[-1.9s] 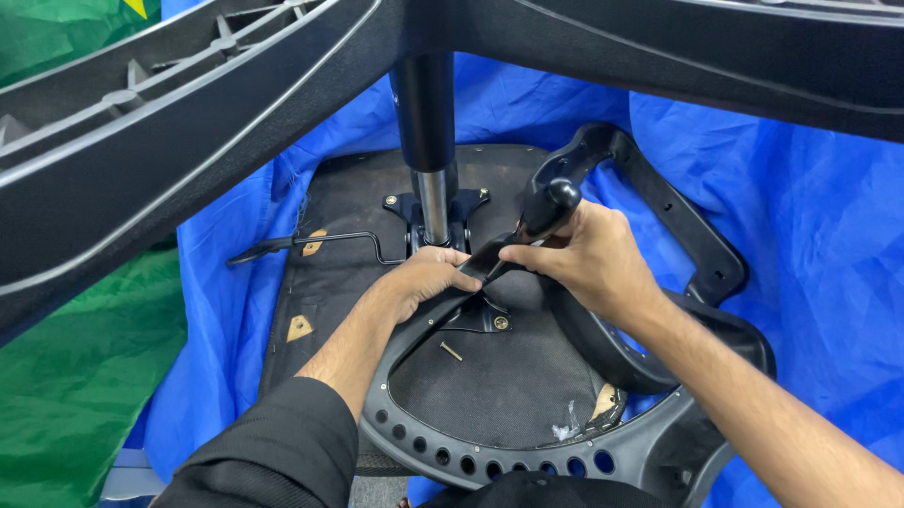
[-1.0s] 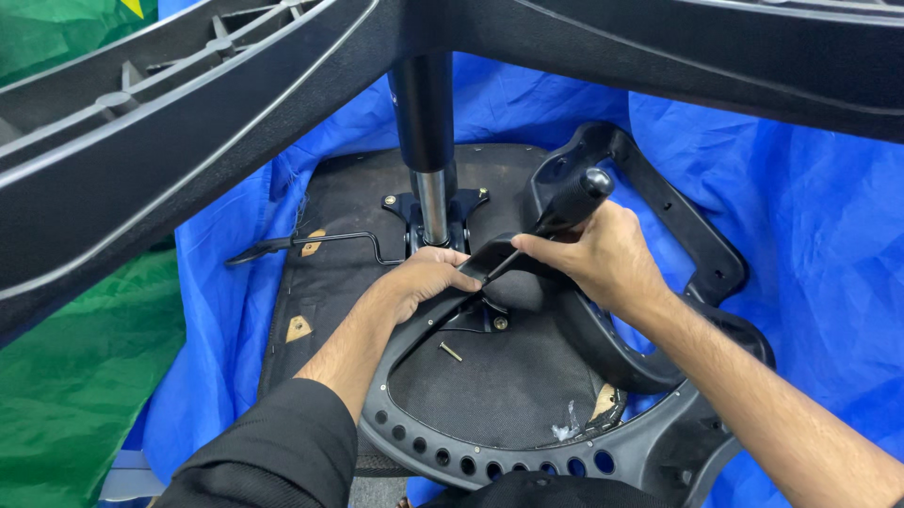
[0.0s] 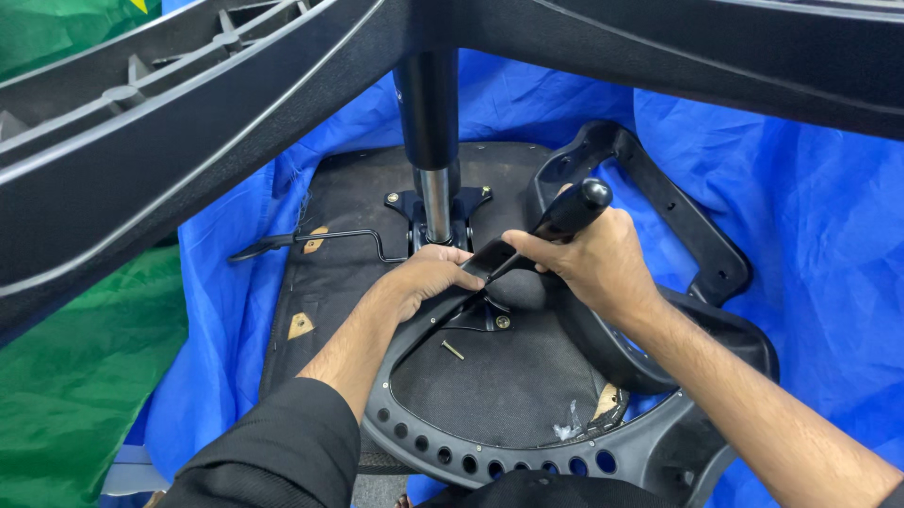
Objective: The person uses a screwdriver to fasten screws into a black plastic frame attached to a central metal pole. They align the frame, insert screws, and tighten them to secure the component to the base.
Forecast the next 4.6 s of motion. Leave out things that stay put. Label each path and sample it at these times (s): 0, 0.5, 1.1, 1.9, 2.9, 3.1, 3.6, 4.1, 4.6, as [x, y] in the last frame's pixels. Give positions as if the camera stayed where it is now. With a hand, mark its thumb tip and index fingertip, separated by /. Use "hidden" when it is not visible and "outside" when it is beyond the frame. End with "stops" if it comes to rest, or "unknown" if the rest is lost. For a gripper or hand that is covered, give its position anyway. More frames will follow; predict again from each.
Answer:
right hand: [514, 243]/[541, 245] [522, 248]/[515, 229] [533, 257]/[520, 237] [530, 252]/[516, 232] [519, 245]/[534, 238] [521, 248]/[512, 226] [518, 246]/[530, 244] [522, 247]/[513, 228] [522, 250]/[511, 231]

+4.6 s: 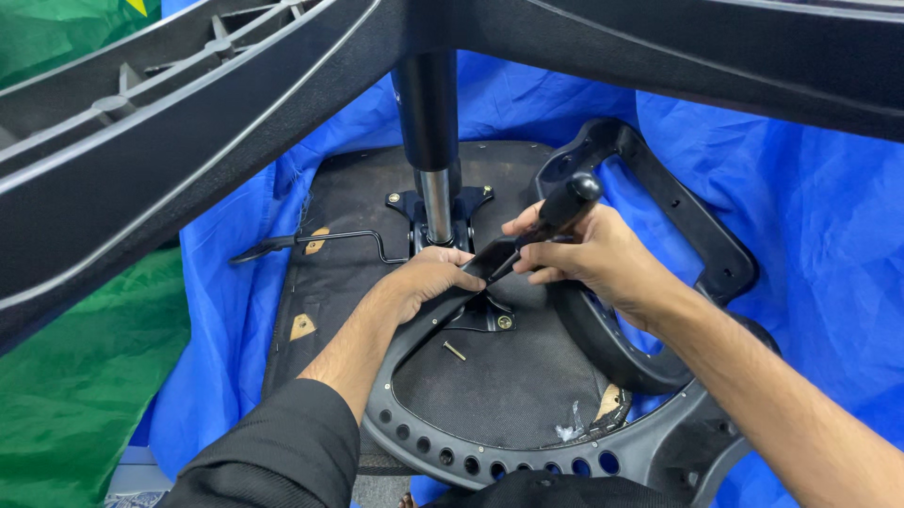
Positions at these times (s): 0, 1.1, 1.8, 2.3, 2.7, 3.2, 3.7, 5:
black-handled screwdriver: [551, 220] [544, 219] [551, 215] [560, 217] [556, 210] [551, 215] [547, 221] [522, 213]
left hand: [482, 287]/[486, 273] [482, 286]/[487, 270] [482, 288]/[488, 274] [483, 287]/[487, 273] [481, 286]/[487, 271] [483, 287]/[487, 273] [481, 287]/[487, 274] [488, 286]/[488, 292]
right hand: [522, 250]/[511, 230] [522, 250]/[517, 233] [525, 250]/[516, 230] [525, 249]/[516, 230] [528, 247]/[527, 228] [532, 250]/[516, 232] [512, 252]/[530, 241] [509, 246]/[507, 227]

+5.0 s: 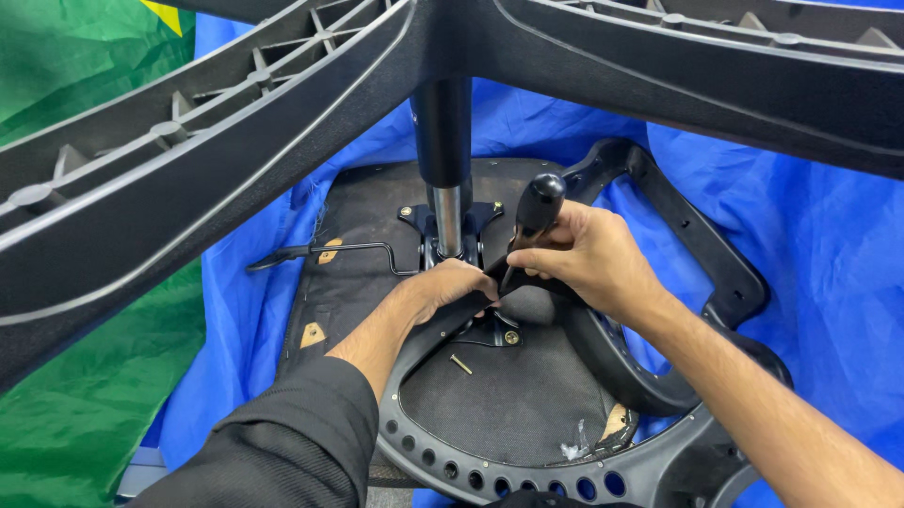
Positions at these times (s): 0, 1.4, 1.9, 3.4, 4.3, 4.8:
black-handled screwdriver: [531, 226] [565, 237] [553, 225] [562, 227] [560, 218] [552, 221]
right hand: [517, 258]/[516, 239] [535, 268]/[520, 249] [514, 258]/[509, 238] [531, 257]/[518, 237] [539, 256]/[526, 233] [515, 254]/[521, 239]

